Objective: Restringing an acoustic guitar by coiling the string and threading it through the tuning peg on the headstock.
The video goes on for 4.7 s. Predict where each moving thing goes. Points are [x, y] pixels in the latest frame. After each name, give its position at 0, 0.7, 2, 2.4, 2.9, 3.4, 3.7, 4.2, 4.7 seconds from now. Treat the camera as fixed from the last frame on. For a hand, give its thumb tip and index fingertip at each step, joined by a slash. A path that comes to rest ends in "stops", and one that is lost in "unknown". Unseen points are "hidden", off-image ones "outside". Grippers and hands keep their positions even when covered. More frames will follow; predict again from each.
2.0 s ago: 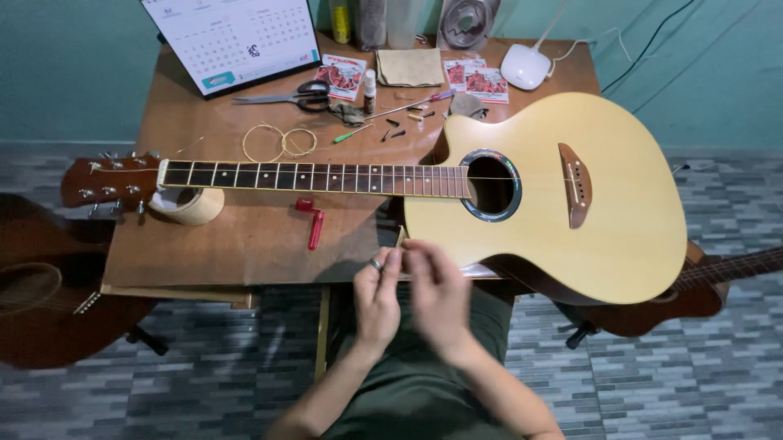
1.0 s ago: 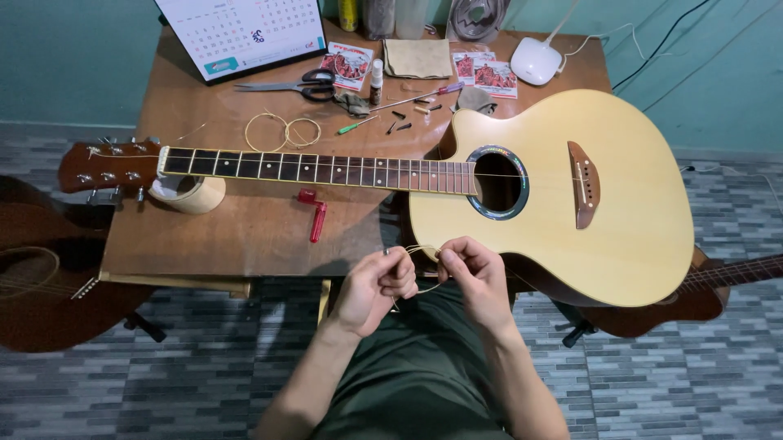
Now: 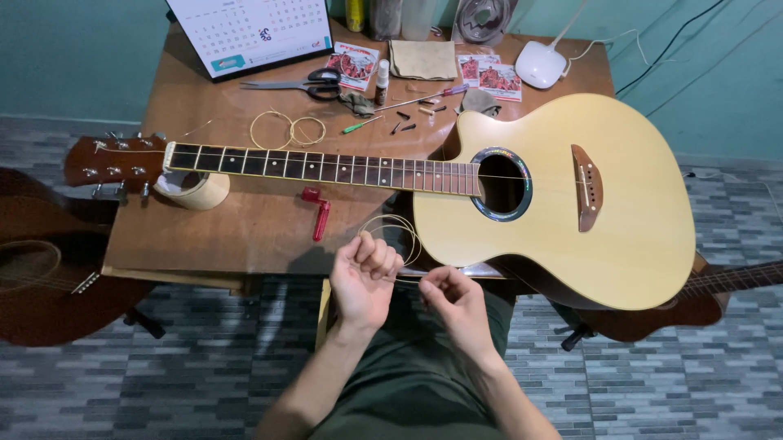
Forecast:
bronze guitar string: [390, 241] [392, 248] [412, 249] [418, 271] [418, 289] [413, 303] [414, 285] [422, 298] [421, 295]
left hand: [359, 238]/[359, 265] [396, 270]/[415, 267] [409, 290]/[410, 307] [413, 291]/[360, 243] [416, 266]/[429, 256] [403, 249]/[407, 271] [409, 251]/[381, 230] [417, 275]/[422, 260] [420, 270]/[419, 266]
right hand: [421, 282]/[424, 289] [405, 277]/[401, 274] [406, 267]/[404, 270] [440, 254]/[438, 249] [432, 264]/[421, 258] [419, 274]/[417, 278] [431, 270]/[426, 271] [430, 278]/[429, 276] [438, 270]/[431, 270]

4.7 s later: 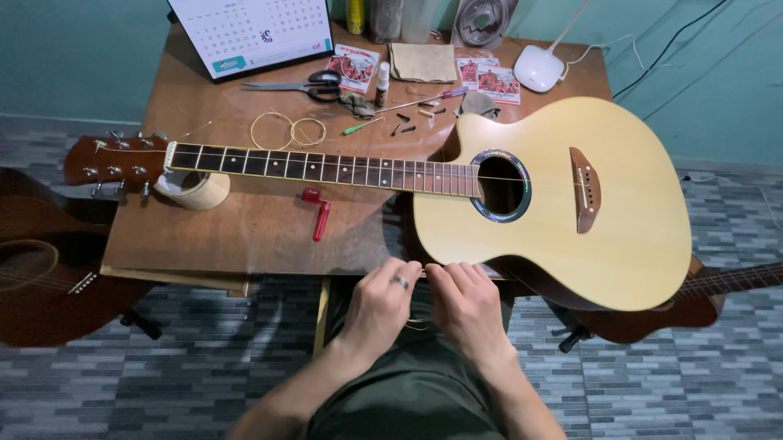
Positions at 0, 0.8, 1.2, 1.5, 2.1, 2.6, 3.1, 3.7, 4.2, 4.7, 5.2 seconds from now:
bronze guitar string: [421, 297] [425, 312] [425, 315] [420, 317] [428, 313] [411, 307] [416, 310] [439, 274] [419, 277] [282, 229] [261, 179]
left hand: [420, 273]/[419, 268] [421, 281]/[425, 292] [430, 286]/[429, 274] [424, 287]/[430, 283] [406, 292]/[430, 271] [418, 264]/[423, 253] [421, 279]/[426, 287] [418, 306]/[424, 279] [388, 268]/[403, 263] [280, 240]/[278, 239] [269, 187]/[272, 196]
right hand: [438, 272]/[430, 272] [452, 284]/[450, 285] [440, 288]/[435, 289] [439, 289]/[432, 286] [453, 281]/[443, 287] [431, 285]/[429, 291] [432, 286]/[429, 285] [468, 257]/[464, 252] [448, 271]/[444, 268] [371, 282]/[369, 273] [368, 299]/[367, 304]

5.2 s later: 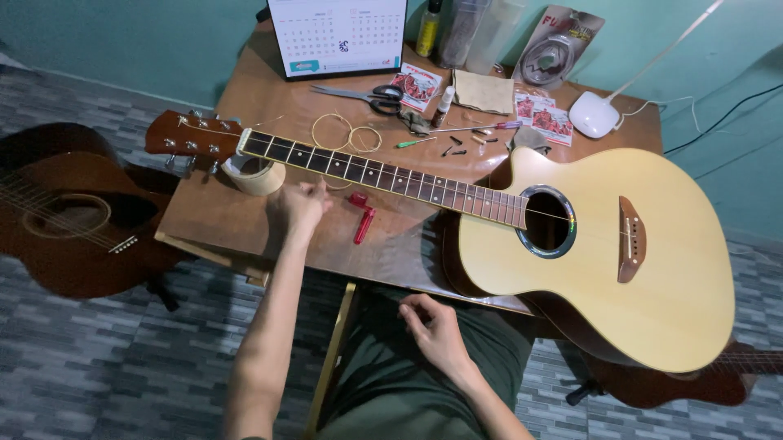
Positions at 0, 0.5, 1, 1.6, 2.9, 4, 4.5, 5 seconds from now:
bronze guitar string: [414, 183] [414, 183] [431, 181] [394, 240] [297, 311] [285, 279] [270, 215] [277, 206]
left hand: [324, 184]/[325, 192] [300, 236]/[303, 236] [195, 151]/[193, 141] [178, 123]/[187, 123] [164, 122]/[170, 123] [237, 180]/[238, 191] [181, 130]/[174, 118] [188, 119]/[191, 119]
right hand: [402, 307]/[400, 311] [563, 236]/[560, 208] [546, 215]/[559, 228] [497, 257]/[490, 258] [405, 348]/[410, 355] [181, 134]/[190, 109] [196, 115]/[203, 119] [215, 134]/[222, 136]

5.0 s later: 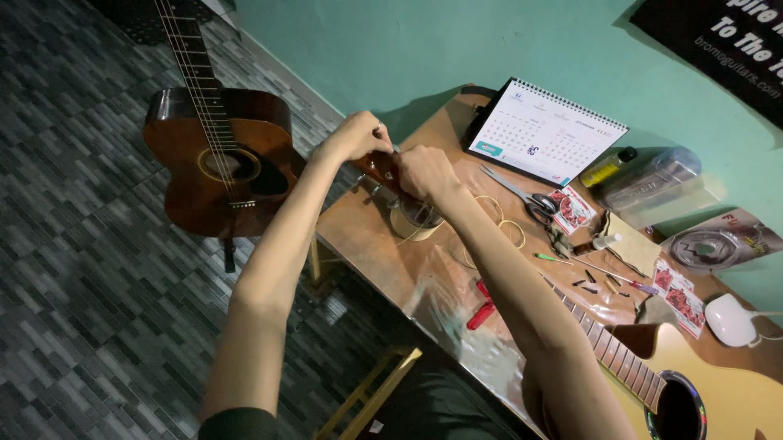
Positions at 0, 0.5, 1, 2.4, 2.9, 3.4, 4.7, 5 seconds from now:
bronze guitar string: [398, 244] [368, 288] [349, 294] [347, 243] [410, 179] [504, 333] outside outside
left hand: [390, 149]/[391, 150] [390, 161]/[386, 133] [396, 141]/[395, 140] [373, 140]/[368, 146] [441, 124]/[438, 119] [509, 352]/[504, 354] outside outside
right hand: [404, 171]/[407, 174] [390, 132]/[399, 134] [397, 157]/[397, 157] [395, 147]/[392, 144] [414, 164]/[419, 150] [508, 316]/[489, 299] outside outside

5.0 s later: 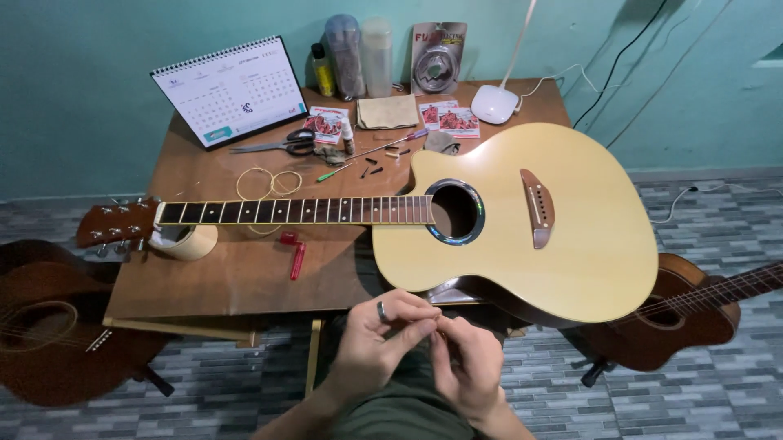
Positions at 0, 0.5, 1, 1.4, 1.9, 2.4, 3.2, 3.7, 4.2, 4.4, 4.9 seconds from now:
bronze guitar string: [436, 323] [433, 333] [439, 347] [405, 359] [441, 326] [446, 325] [432, 327] [431, 317] [428, 310] [433, 310] [436, 323]
left hand: [435, 326]/[439, 319] [437, 326]/[432, 323] [433, 340]/[432, 346] [432, 334]/[428, 335] [436, 323]/[432, 329] [440, 326]/[443, 328] [434, 330]/[434, 324] [426, 320]/[428, 322] [422, 314]/[429, 308] [427, 317]/[422, 320] [433, 329]/[421, 336]
right hand: [434, 333]/[435, 325] [447, 323]/[443, 317] [452, 338]/[447, 346] [448, 341]/[447, 343] [443, 324]/[455, 331] [458, 326]/[455, 323] [445, 328]/[449, 328] [441, 317]/[442, 312] [430, 314]/[435, 306] [438, 320]/[439, 312] [439, 329]/[442, 323]

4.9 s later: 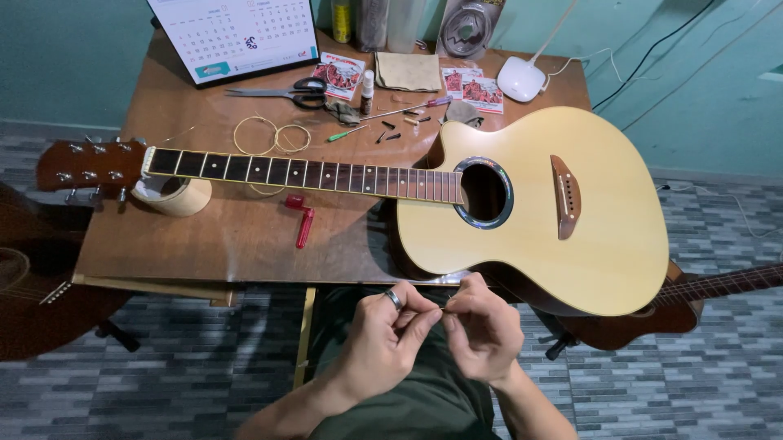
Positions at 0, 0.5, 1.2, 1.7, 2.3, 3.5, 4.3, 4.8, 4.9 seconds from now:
bronze guitar string: [443, 308] [444, 326] [436, 306] [438, 307] [440, 303] [437, 291] [440, 303] stops
left hand: [439, 314]/[427, 321] [436, 327]/[428, 327] [434, 310]/[438, 306] [430, 309]/[432, 307] [430, 304]/[433, 304] [427, 295]/[424, 301] [429, 309]/[434, 300] [424, 301]/[428, 300] [422, 301]/[427, 298]
right hand: [446, 314]/[449, 308] [450, 328]/[448, 330] [451, 311]/[448, 310] [455, 312]/[446, 308] [446, 310]/[453, 314] [449, 298]/[451, 290] [446, 306]/[447, 306] [451, 305]/[447, 304] [452, 302]/[452, 297]

